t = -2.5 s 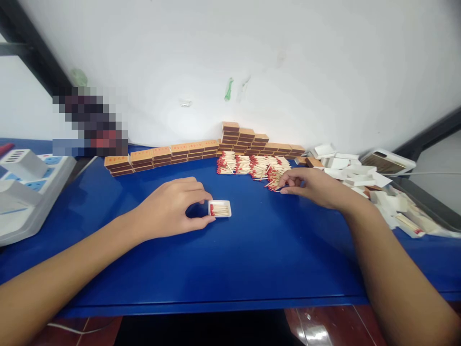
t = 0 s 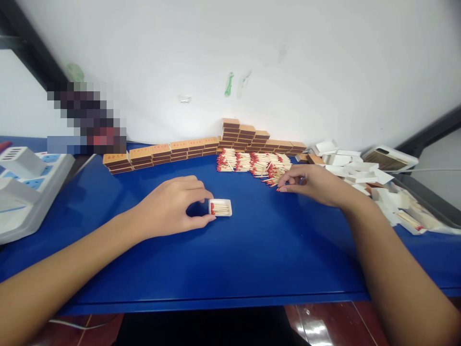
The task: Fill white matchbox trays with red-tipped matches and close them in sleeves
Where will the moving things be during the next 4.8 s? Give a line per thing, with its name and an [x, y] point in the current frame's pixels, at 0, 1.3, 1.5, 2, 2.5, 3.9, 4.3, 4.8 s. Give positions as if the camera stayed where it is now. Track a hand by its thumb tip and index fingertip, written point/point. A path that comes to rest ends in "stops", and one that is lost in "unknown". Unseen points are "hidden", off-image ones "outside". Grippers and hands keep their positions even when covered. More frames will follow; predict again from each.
right hand: [276, 188]/[278, 190] [267, 180]/[271, 185] [279, 184]/[285, 186] [277, 185]/[283, 189] [276, 186]/[278, 187] [257, 186]/[260, 191] [278, 182]/[283, 184] [277, 184]/[284, 188]

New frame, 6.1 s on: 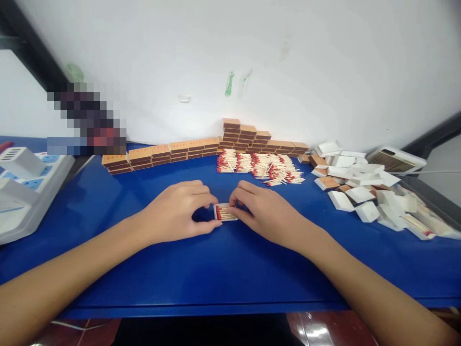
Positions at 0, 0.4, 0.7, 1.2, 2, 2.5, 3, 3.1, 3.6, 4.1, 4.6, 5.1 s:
red-tipped match: hidden hidden hidden [263, 196] [276, 187] [275, 188] [275, 188] [275, 188] [275, 188] [275, 188] [222, 209] hidden
right hand: [231, 207]/[234, 209] [229, 207]/[233, 210] [245, 193]/[247, 196] [264, 193]/[269, 198] [278, 185]/[277, 187] [275, 187]/[279, 190] [275, 187]/[278, 192] [274, 187]/[278, 192] [274, 187]/[276, 190] [273, 187]/[280, 192] [228, 210]/[228, 213] [238, 201]/[241, 204]

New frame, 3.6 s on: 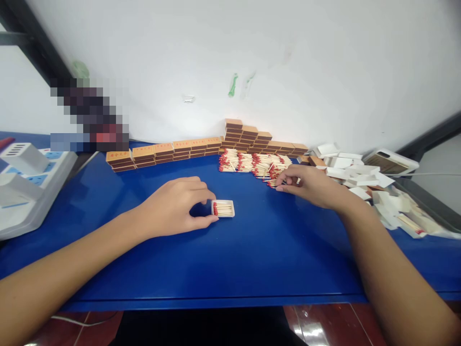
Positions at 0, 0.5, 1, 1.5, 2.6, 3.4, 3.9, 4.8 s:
red-tipped match: [275, 187] [275, 187] [225, 206] hidden hidden hidden hidden hidden
red-tipped match: hidden hidden hidden hidden [274, 187] [228, 203] hidden hidden
right hand: [274, 186]/[277, 189] [274, 186]/[280, 191] [230, 208]/[231, 210] [241, 199]/[244, 201] [275, 187]/[278, 191] [232, 206]/[236, 209] [255, 186]/[258, 190] [277, 183]/[278, 188]

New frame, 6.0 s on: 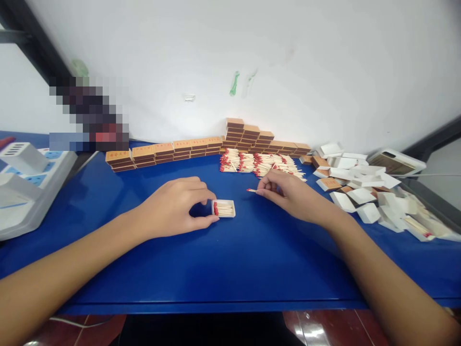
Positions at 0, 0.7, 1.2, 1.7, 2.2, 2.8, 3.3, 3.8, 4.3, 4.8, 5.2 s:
red-tipped match: [253, 191] [225, 206] hidden hidden hidden hidden hidden hidden hidden hidden hidden
red-tipped match: hidden hidden [275, 186] [274, 184] [274, 184] [268, 185] [267, 186] [250, 191] [226, 206] hidden hidden
red-tipped match: hidden hidden hidden hidden hidden hidden hidden hidden [266, 188] [263, 188] [229, 201]
right hand: [256, 191]/[260, 196] [232, 204]/[231, 207] [278, 181]/[278, 185] [278, 183]/[280, 188] [279, 183]/[278, 186] [269, 184]/[271, 188] [266, 185]/[271, 188] [252, 188]/[256, 195] [232, 204]/[234, 209] [263, 187]/[267, 190] [236, 198]/[239, 203]

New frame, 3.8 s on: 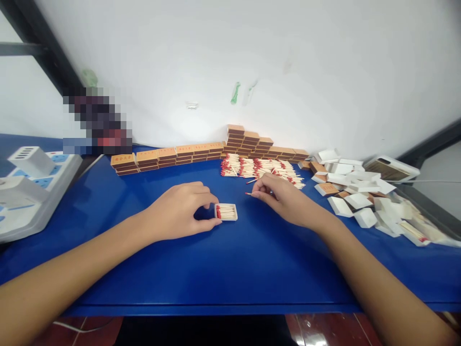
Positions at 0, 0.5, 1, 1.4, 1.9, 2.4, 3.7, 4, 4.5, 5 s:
red-tipped match: [251, 194] [228, 208] hidden hidden hidden hidden hidden hidden hidden hidden
red-tipped match: hidden [267, 191] [264, 191] [231, 203] [230, 208] hidden hidden hidden hidden hidden
red-tipped match: hidden hidden hidden hidden hidden [269, 183] [269, 187] [269, 188] [266, 188] [230, 201]
right hand: [253, 192]/[257, 198] [234, 207]/[236, 211] [263, 190]/[268, 193] [238, 201]/[241, 205] [237, 208]/[238, 211] [272, 181]/[273, 183] [271, 186]/[274, 189] [271, 185]/[273, 188] [268, 186]/[272, 191] [238, 200]/[237, 203]

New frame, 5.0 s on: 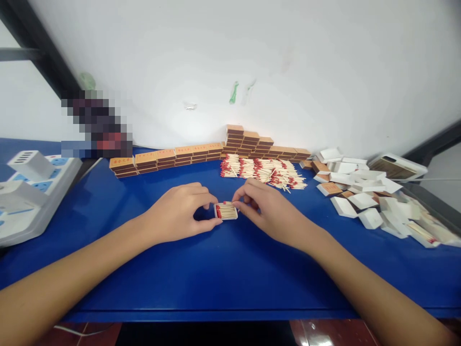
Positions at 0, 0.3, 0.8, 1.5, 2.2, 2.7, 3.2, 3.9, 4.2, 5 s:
red-tipped match: [252, 182] [252, 182] [252, 182] [252, 182] [244, 191] [239, 193] [225, 209] hidden hidden hidden
right hand: [237, 202]/[237, 206] [231, 206]/[230, 209] [245, 208]/[243, 210] [255, 183]/[254, 183] [247, 189]/[248, 192] [243, 192]/[244, 197] [230, 210]/[230, 215] [239, 197]/[241, 203] [238, 201]/[239, 205] [283, 195]/[296, 195]

